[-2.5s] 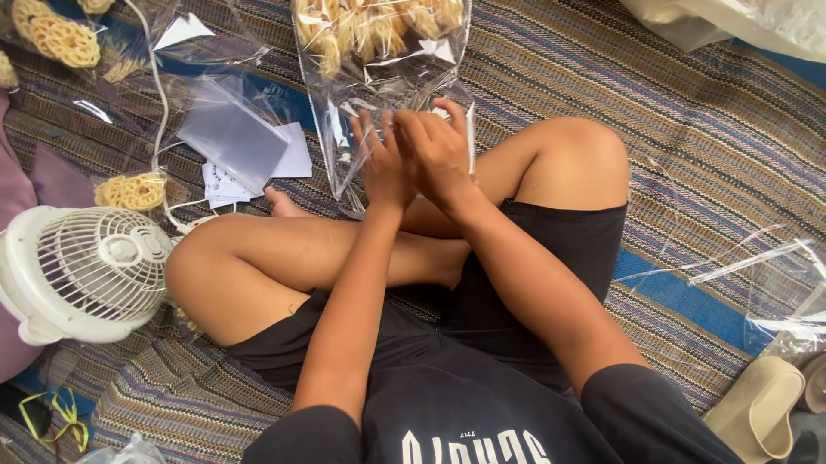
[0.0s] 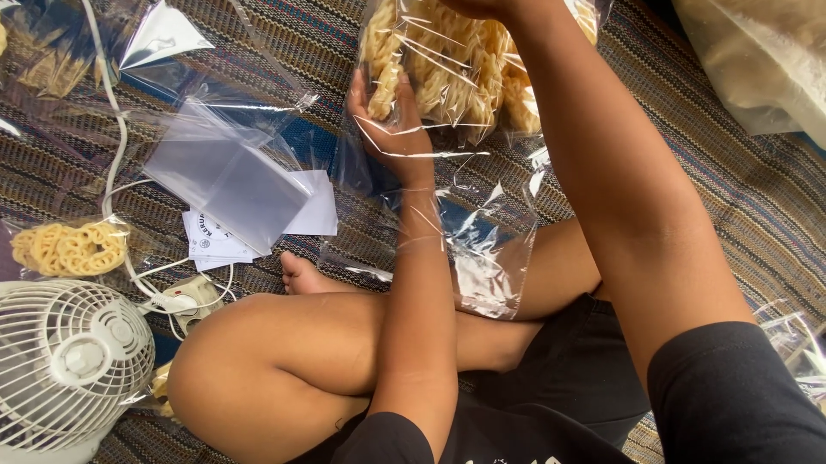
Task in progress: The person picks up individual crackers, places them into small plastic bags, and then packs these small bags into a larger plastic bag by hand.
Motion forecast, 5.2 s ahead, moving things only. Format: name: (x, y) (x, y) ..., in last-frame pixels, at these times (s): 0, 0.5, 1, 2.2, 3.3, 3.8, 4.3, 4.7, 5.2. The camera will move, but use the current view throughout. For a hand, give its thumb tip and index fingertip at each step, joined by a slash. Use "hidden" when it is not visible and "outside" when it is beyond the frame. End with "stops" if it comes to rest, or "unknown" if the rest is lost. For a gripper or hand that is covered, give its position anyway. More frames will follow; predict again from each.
large clear plastic bag of cracker packets: (458, 116) (457, 121) (459, 129) (478, 110) (448, 96) (434, 109) (434, 109) (463, 121) (463, 128)
left hand: (402, 84)/(357, 75) (418, 84)/(378, 77) (423, 89)/(390, 71) (424, 106)/(396, 90) (409, 126)/(410, 129) (439, 136)/(408, 122) (461, 164)/(422, 145) (493, 142)/(433, 135) (481, 142)/(420, 128)

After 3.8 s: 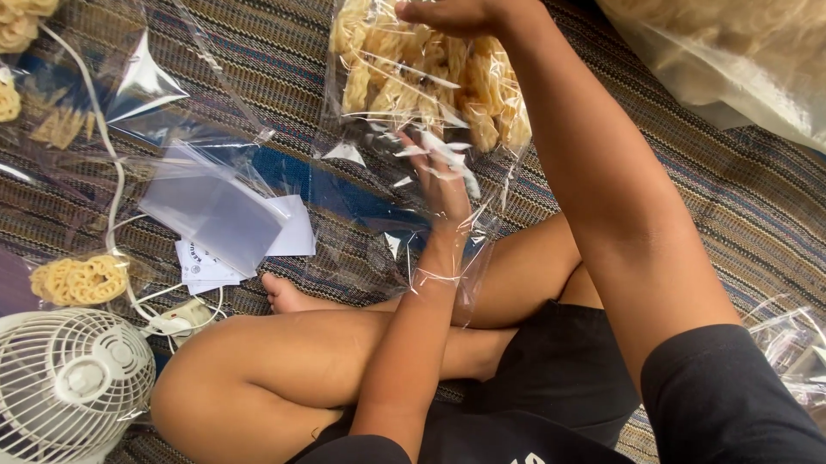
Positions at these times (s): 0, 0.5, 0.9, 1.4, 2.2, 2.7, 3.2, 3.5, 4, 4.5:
large clear plastic bag of cracker packets: (419, 116) (422, 119) (450, 134) (453, 138) (464, 142) (470, 129) (467, 134) (498, 150) (475, 131) (471, 131)
left hand: (425, 142)/(397, 131) (452, 167)/(414, 152) (477, 143)/(421, 142) (469, 145)/(406, 136) (480, 130)/(403, 121) (461, 183)/(429, 154) (445, 205)/(438, 205) (420, 130)/(396, 90) (436, 144)/(411, 93) (455, 148)/(439, 98)

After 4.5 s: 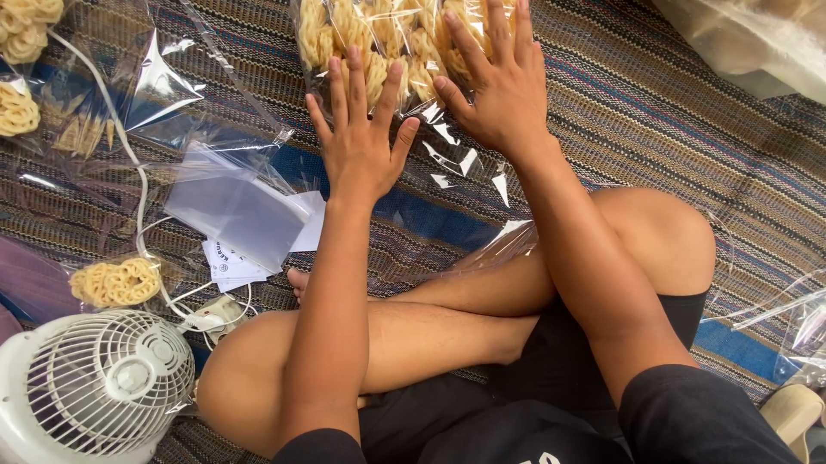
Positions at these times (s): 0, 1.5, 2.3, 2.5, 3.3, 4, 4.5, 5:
large clear plastic bag of cracker packets: (416, 97) outside (471, 327) stops
small clear packet of yellow crackers: hidden hidden (129, 182) (252, 238) (439, 198) (439, 235) (350, 217) (376, 187)
right hand: (437, 79)/(450, 17) (469, 20)/outside (480, 92)/(497, 28) (427, 221)/(401, 138) (528, 149)/(516, 145) (435, 208)/(433, 200) (498, 130)/(513, 143) (506, 158)/(491, 132)

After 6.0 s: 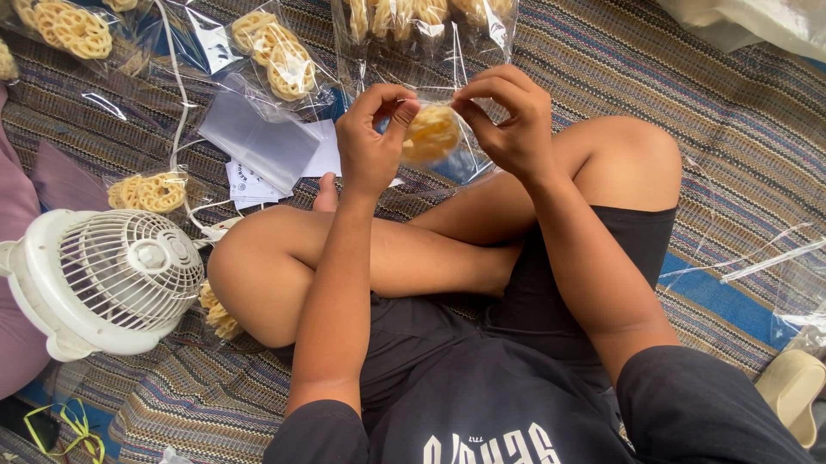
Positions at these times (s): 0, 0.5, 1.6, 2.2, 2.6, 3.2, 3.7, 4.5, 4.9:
small clear packet of yellow crackers: (430, 133) (428, 166) (396, 105) (428, 93) (425, 103) (413, 85) (424, 130) (401, 116) (381, 93)
left hand: (416, 100)/(413, 100) (433, 113)/(431, 109) (310, 79)/(313, 77) (347, 80)/(327, 49) (351, 81)/(352, 71) (372, 95)/(375, 85) (397, 111)/(403, 108) (349, 110)/(354, 110) (277, 95)/(283, 89)
right hand: (453, 99)/(458, 101) (451, 122)/(457, 107) (496, 84)/(494, 87) (494, 73)/(488, 62) (493, 72)/(483, 66) (476, 81)/(474, 62) (415, 133)/(414, 102) (437, 107)/(444, 103) (501, 66)/(518, 90)

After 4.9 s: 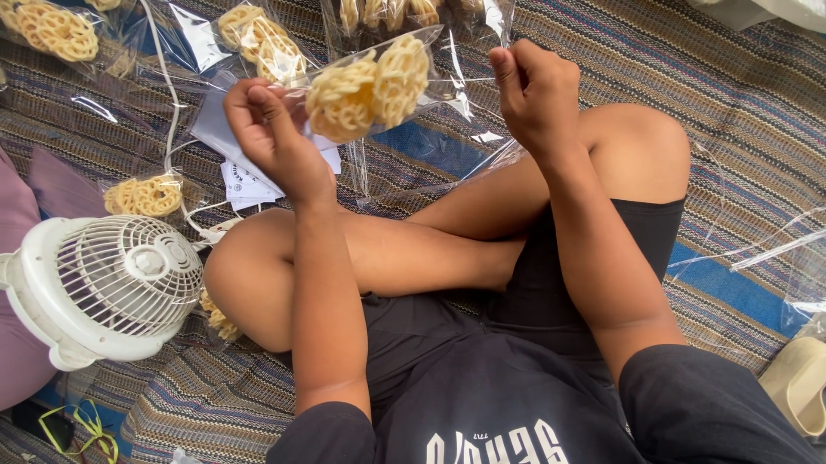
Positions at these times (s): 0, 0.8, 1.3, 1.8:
small clear packet of yellow crackers: (369, 88) (398, 64) (404, 80) (522, 12)
left hand: (259, 94)/(265, 87) (297, 75)/(310, 80) (301, 73)/(312, 75) (438, 142)/(430, 90)
right hand: (495, 54)/(513, 79) (479, 63)/(483, 73) (504, 55)/(475, 23) (555, 9)/outside

